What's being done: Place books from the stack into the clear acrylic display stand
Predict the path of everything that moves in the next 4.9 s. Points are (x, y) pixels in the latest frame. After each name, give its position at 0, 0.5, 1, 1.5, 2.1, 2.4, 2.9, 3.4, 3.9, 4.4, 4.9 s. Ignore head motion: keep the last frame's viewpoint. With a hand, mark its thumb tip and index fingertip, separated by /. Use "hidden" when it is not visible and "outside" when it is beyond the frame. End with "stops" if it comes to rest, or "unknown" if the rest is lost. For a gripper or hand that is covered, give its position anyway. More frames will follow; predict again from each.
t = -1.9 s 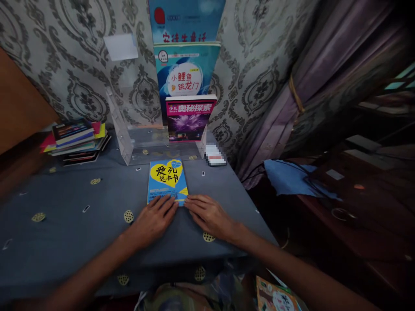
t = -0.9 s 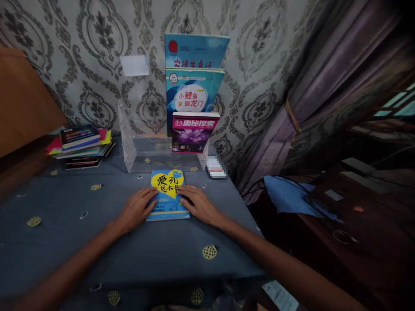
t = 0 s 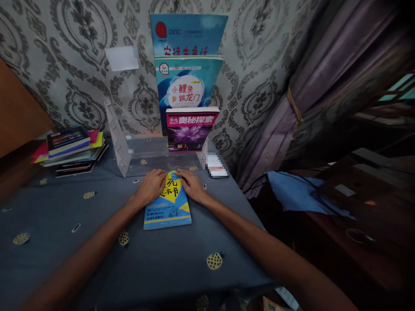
left hand: (165, 178)/(169, 176) (176, 178)/(182, 173) (176, 178)/(182, 174) (175, 180)/(182, 175) (177, 183)/(184, 181) (179, 187)/(185, 184) (179, 196)/(185, 190) (180, 203)/(185, 195) (181, 215)/(187, 206) (181, 236)/(190, 225) (178, 239)/(190, 226)
right hand: (182, 180)/(174, 174) (186, 178)/(177, 170) (187, 177)/(177, 167) (187, 179)/(177, 171) (189, 183)/(178, 176) (190, 186)/(178, 179) (192, 192)/(179, 185) (193, 198)/(180, 190) (196, 209)/(182, 201) (200, 230)/(183, 219) (198, 244)/(180, 221)

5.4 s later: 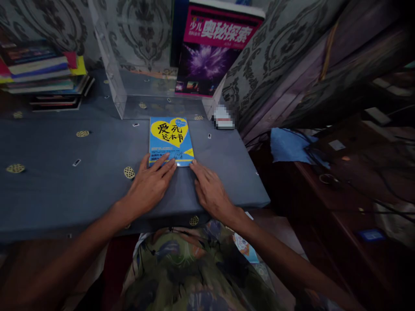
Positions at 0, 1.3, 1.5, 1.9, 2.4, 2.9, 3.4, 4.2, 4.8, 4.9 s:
small blue book with yellow heart on cover: (171, 141) (171, 141) (171, 141) (171, 141) (171, 141) (171, 141) (173, 146) (182, 128) (174, 149) (174, 149)
left hand: (168, 177)/(180, 168) (149, 180)/(157, 167) (149, 179)/(157, 167) (148, 180)/(157, 165) (150, 161)/(153, 151) (158, 132)/(151, 125) (166, 136)/(161, 134) (155, 129)/(162, 126) (153, 139)/(157, 134) (152, 136)/(156, 130)
right hand: (196, 181)/(186, 163) (156, 169)/(145, 159) (151, 155)/(142, 145) (158, 129)/(152, 122) (175, 138)/(173, 127) (177, 145)/(175, 134) (180, 144)/(180, 129) (209, 129)/(204, 125) (184, 149)/(174, 147) (172, 146)/(163, 144)

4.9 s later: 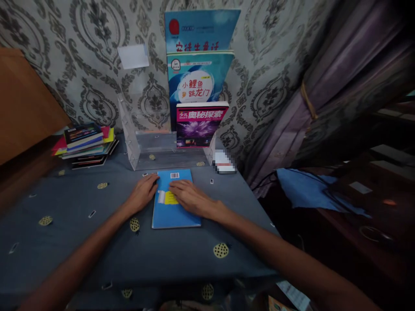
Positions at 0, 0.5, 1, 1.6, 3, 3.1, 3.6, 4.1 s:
left hand: (157, 185)/(161, 179) (158, 181)/(163, 177) (173, 179)/(180, 175) (185, 175)/(188, 170) (180, 180)/(190, 176) (178, 181)/(189, 176) (179, 186)/(191, 181) (183, 178)/(194, 174)
right hand: (174, 195)/(167, 192) (165, 189)/(165, 177) (190, 181)/(187, 172) (192, 182)/(188, 174) (190, 184)/(186, 174) (190, 185)/(185, 176) (193, 192)/(186, 184) unknown

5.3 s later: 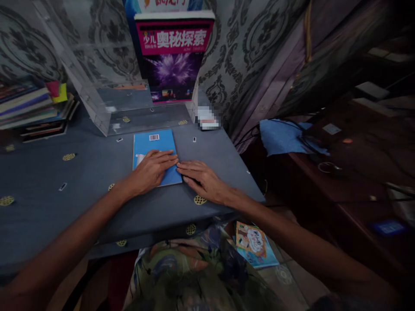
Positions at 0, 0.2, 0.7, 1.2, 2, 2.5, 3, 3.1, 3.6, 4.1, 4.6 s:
small blue book with yellow heart on cover: (156, 157) (156, 157) (156, 157) (156, 157) (156, 157) (156, 157) (156, 157) (156, 157) (159, 163) (169, 197) (173, 216)
left hand: (165, 168)/(180, 162) (165, 177)/(181, 170) (161, 199)/(179, 184) (129, 203)/(144, 185) (164, 181)/(170, 172) (169, 183)/(170, 172) (147, 161)/(152, 152) (139, 154)/(146, 145) (135, 159)/(147, 147) (136, 192)/(156, 174) (143, 222)/(158, 201)
right hand: (183, 178)/(172, 173) (186, 186)/(175, 180) (188, 193)/(173, 184) (187, 190)/(173, 183) (189, 175)/(175, 166) (189, 177)/(176, 176) (174, 165)/(166, 155) (169, 153)/(163, 143) (168, 147)/(163, 138) (181, 180)/(171, 172) (210, 236)/(186, 207)

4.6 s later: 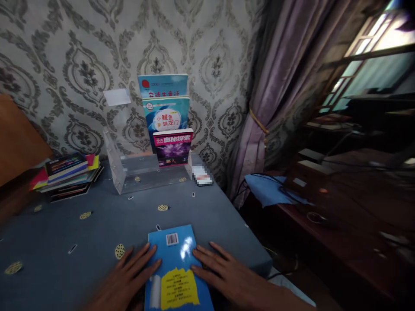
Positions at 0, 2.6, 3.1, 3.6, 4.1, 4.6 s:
small blue book with yellow heart on cover: (176, 281) (167, 186) (170, 183) (175, 176) (177, 164) (175, 140)
right hand: outside/(189, 269) (183, 188)/(182, 183) (185, 184)/(181, 179) (188, 172)/(185, 172) (189, 160)/(186, 160) (187, 136)/(186, 137)

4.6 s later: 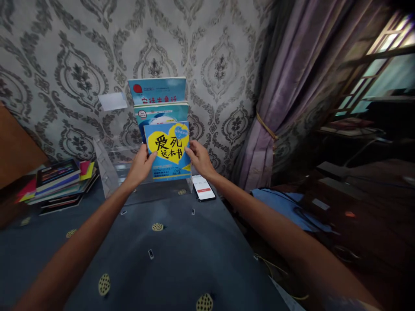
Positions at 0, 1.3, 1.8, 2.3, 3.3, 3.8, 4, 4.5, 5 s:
left hand: (156, 153)/(152, 154) (154, 150)/(151, 150) (155, 155)/(152, 145) (155, 156)/(152, 145) (154, 156)/(153, 148) (154, 157)/(153, 147) (153, 158)/(153, 146) (149, 174)/(151, 163) (151, 170)/(154, 162)
right hand: (184, 147)/(183, 148) (186, 145)/(184, 143) (187, 155)/(185, 153) (188, 158)/(185, 149) (187, 163)/(183, 154) (185, 158)/(183, 146) (185, 160)/(184, 147) (193, 179)/(192, 167) (186, 172)/(189, 158)

